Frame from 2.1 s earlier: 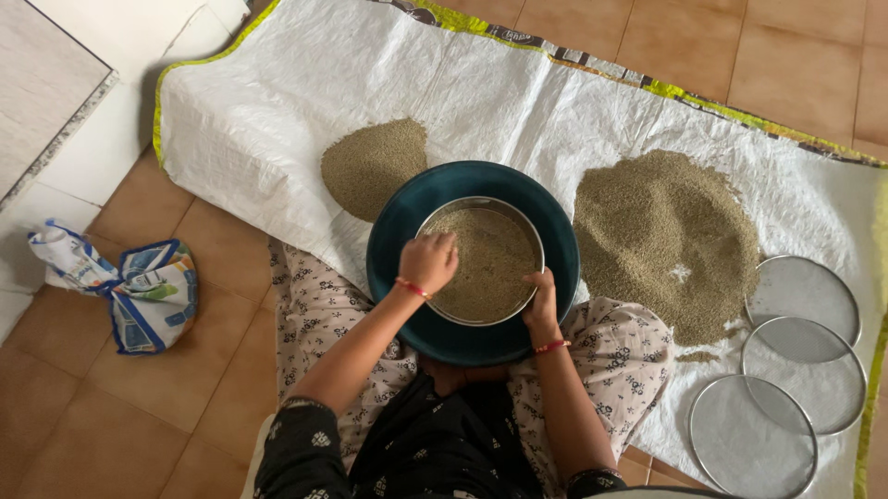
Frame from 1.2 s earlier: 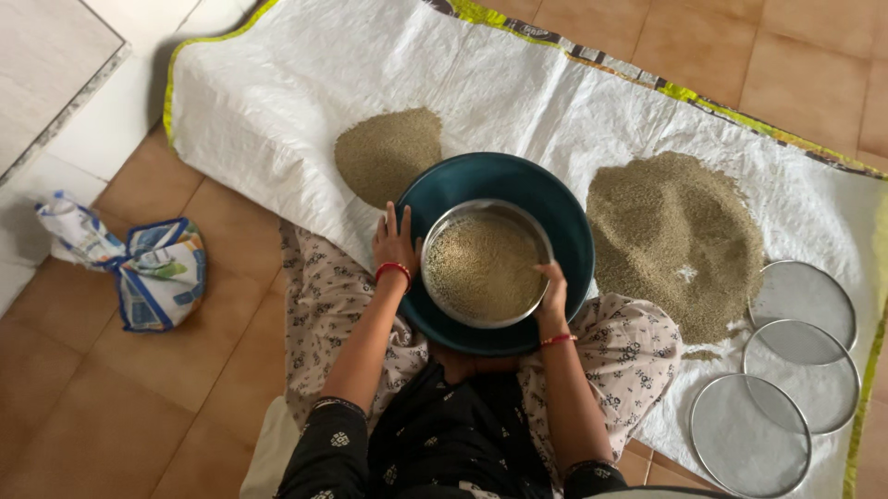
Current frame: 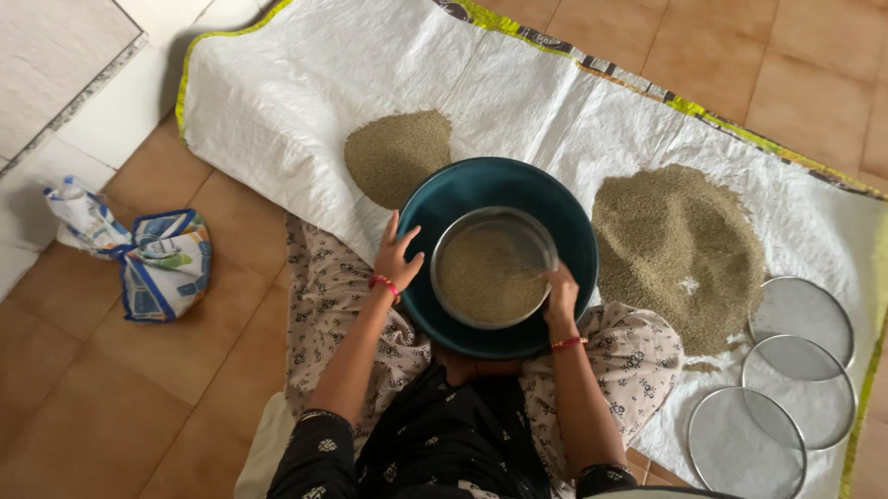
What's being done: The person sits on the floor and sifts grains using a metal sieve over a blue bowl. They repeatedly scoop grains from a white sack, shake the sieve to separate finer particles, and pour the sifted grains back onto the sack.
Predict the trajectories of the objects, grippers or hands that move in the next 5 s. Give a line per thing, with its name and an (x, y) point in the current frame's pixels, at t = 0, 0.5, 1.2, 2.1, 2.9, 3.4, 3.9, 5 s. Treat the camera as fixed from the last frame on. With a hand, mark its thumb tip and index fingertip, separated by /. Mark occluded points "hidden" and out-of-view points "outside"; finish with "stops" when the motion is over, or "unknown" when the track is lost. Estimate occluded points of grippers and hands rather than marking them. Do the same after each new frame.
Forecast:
round metal sieve: (494, 268) (488, 275) (490, 273) (502, 270) (506, 270) (494, 285) (492, 286) (471, 211)
left hand: (420, 253)/(419, 228) (407, 251)/(406, 222) (403, 253)/(402, 226) stops
right hand: (546, 274)/(545, 258) (543, 271)/(537, 270) (531, 277)/(548, 253) (552, 282)/(548, 280) (553, 283)/(548, 278) (542, 287)/(538, 272) (543, 288)/(540, 266) (521, 212)/(537, 190)

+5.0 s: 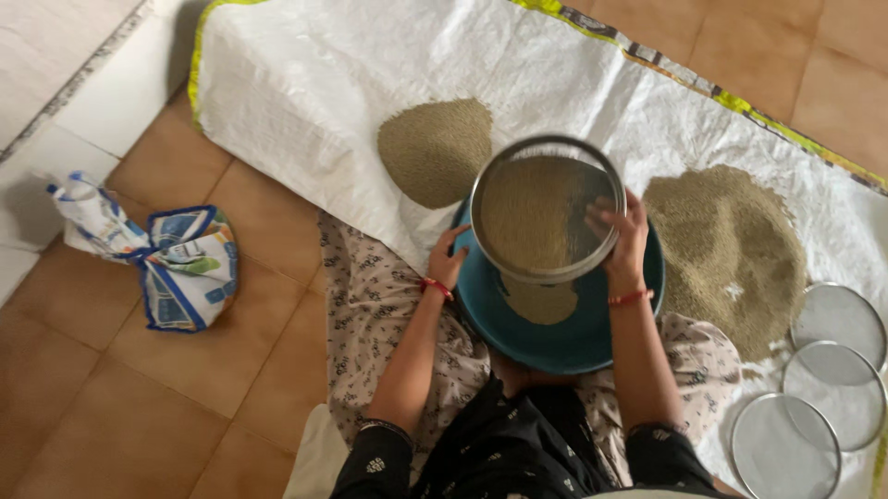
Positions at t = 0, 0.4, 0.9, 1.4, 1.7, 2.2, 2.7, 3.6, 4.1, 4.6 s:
round metal sieve: (547, 209) (511, 115) (462, 90) (426, 78) (431, 92) (717, 154) (809, 270) (811, 272) (795, 263) (798, 279)
right hand: (608, 214)/(621, 188) (552, 110)/(574, 83) (475, 101)/(491, 66) (443, 125)/(446, 87) (474, 133)/(461, 108) (719, 221)/(721, 203) (761, 290)/(771, 297) (734, 295)/(785, 311) (744, 279)/(766, 303) (757, 294)/(765, 303)

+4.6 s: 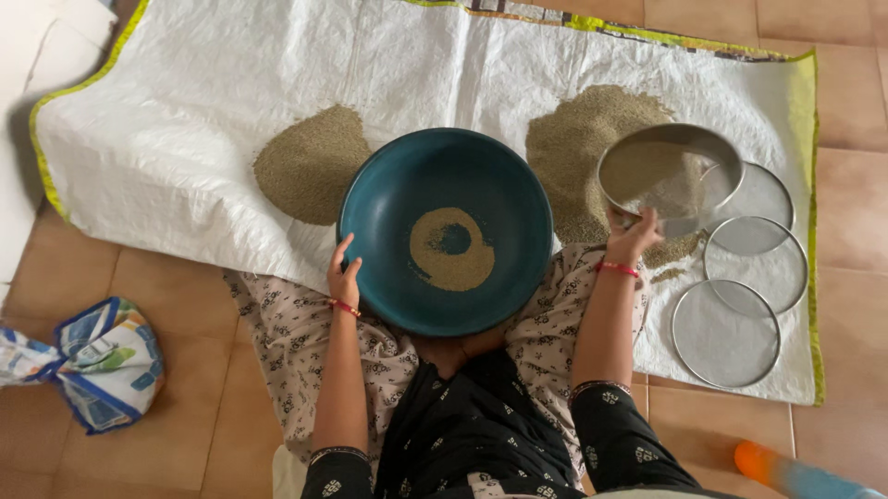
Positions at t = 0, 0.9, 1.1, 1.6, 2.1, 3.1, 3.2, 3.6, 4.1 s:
round metal sieve: (670, 179) (679, 157) (682, 161) (652, 164) (469, 207) (447, 232) (444, 237) (438, 234) (444, 253)
left hand: (359, 260)/(351, 236) (359, 261)/(352, 239) (358, 261)/(351, 238) (359, 267)/(351, 238) (359, 274)/(351, 235) (366, 250)/(367, 231) (369, 250)/(376, 232) (391, 270)/(371, 231) (385, 273)/(371, 229)
right hand: (639, 206)/(654, 210) (634, 201)/(687, 201) (635, 198)/(688, 205) (639, 209)/(635, 214) (503, 254)/(485, 248) (478, 278)/(458, 273) (478, 279)/(456, 276) (470, 278)/(453, 270) (497, 264)/(488, 264)

